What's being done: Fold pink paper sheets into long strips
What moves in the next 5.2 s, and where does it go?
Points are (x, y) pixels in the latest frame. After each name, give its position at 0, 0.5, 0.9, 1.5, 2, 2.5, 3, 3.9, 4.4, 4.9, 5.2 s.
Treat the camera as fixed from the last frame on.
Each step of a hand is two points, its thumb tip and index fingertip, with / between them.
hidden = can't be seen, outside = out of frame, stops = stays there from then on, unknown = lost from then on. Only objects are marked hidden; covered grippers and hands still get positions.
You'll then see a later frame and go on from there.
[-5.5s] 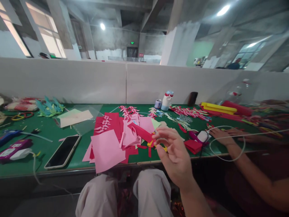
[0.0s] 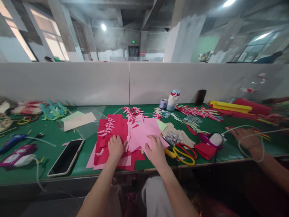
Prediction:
long red paper sheet: (116, 131) (116, 132) (115, 133) (126, 144) (123, 155) (119, 153) (119, 153) (122, 152) stops
left hand: (125, 140)/(120, 136) (121, 141)/(118, 136) (112, 134)/(110, 132) (108, 163)/(117, 156) (90, 171)/(100, 156) (93, 179)/(102, 168) (107, 185)/(113, 172) (108, 169)/(112, 164) (111, 177)/(115, 167) (116, 175)/(112, 163) (110, 177)/(109, 164)
right hand: (148, 143)/(146, 136) (140, 148)/(137, 144) (129, 152)/(124, 149) (138, 151)/(136, 146) (127, 165)/(126, 167) (123, 166)/(120, 162) (117, 167)/(117, 165) (119, 164)/(121, 164) (120, 159)/(120, 160) (118, 159)/(120, 161) (111, 161)/(115, 161)

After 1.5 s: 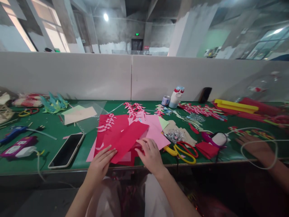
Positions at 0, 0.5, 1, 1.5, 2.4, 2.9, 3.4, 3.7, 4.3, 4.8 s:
long red paper sheet: (126, 140) (124, 152) (119, 149) (119, 149) (122, 148) (122, 147) (122, 147) (122, 148) (120, 147) (118, 147)
left hand: (108, 159)/(117, 152) (90, 165)/(100, 151) (93, 173)/(102, 163) (106, 179)/(113, 167) (108, 164)/(112, 159) (111, 172)/(115, 162) (115, 170)/(112, 158) (110, 172)/(109, 159) (108, 173)/(104, 161) (107, 175)/(104, 160)
right hand: (138, 148)/(137, 142) (126, 161)/(126, 162) (122, 161)/(120, 158) (117, 162)/(117, 160) (119, 160)/(121, 160) (119, 154)/(120, 156) (118, 155)/(120, 156) (111, 156)/(115, 156) (108, 156)/(113, 158) (105, 157)/(109, 159)

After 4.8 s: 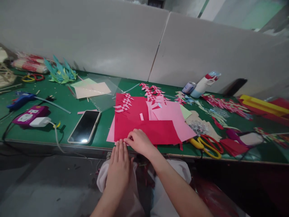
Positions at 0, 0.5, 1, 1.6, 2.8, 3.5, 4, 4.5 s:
long red paper sheet: (145, 132) (146, 131) (146, 131) (146, 133) (249, 90) outside hidden hidden
left hand: (128, 157)/(126, 142) (129, 160)/(126, 145) (131, 160)/(127, 145) (123, 155)/(123, 156) (178, 140)/(156, 127) unknown
right hand: (125, 139)/(128, 141) (124, 140)/(129, 142) (125, 141)/(128, 143) (123, 144)/(129, 146) (219, 128)/(193, 125) (247, 106)/(214, 107) (252, 115)/(224, 103) (243, 105)/(222, 102)

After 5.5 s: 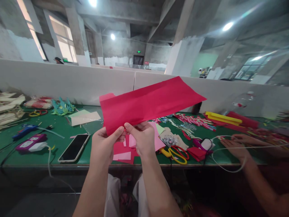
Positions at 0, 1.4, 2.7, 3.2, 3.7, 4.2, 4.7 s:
long red paper sheet: (148, 104) (147, 106) (149, 107) (142, 109) (140, 108) (142, 107) (135, 110)
left hand: (124, 126)/(121, 128) (119, 125)/(114, 126) (123, 124)/(121, 129) (122, 125)/(119, 129) (117, 124)/(115, 127) (122, 124)/(120, 127) (126, 124)/(122, 127)
right hand: (125, 123)/(127, 122) (129, 121)/(131, 121) (128, 122)/(129, 124) (130, 122)/(131, 123) (132, 121)/(134, 122) (130, 122)/(131, 124) (127, 124)/(128, 125)

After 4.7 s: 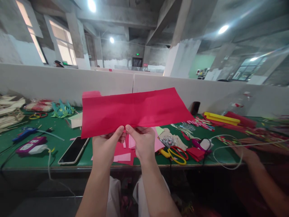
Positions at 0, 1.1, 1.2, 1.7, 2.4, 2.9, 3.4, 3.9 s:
long red paper sheet: (134, 112) (130, 112) (130, 111) (119, 113) (125, 111) (130, 110) (132, 110) (129, 112)
left hand: (125, 126)/(121, 128) (123, 125)/(119, 128) (125, 126)/(121, 127) (122, 125)/(118, 126) (124, 125)/(120, 126) (126, 126)/(122, 127) (126, 126)/(122, 127) (130, 127)/(127, 130)
right hand: (126, 125)/(127, 126) (131, 123)/(133, 122) (131, 123)/(132, 123) (138, 123)/(140, 121) (135, 121)/(137, 119) (135, 120)/(137, 119) (135, 120)/(137, 121) (133, 122)/(134, 125)

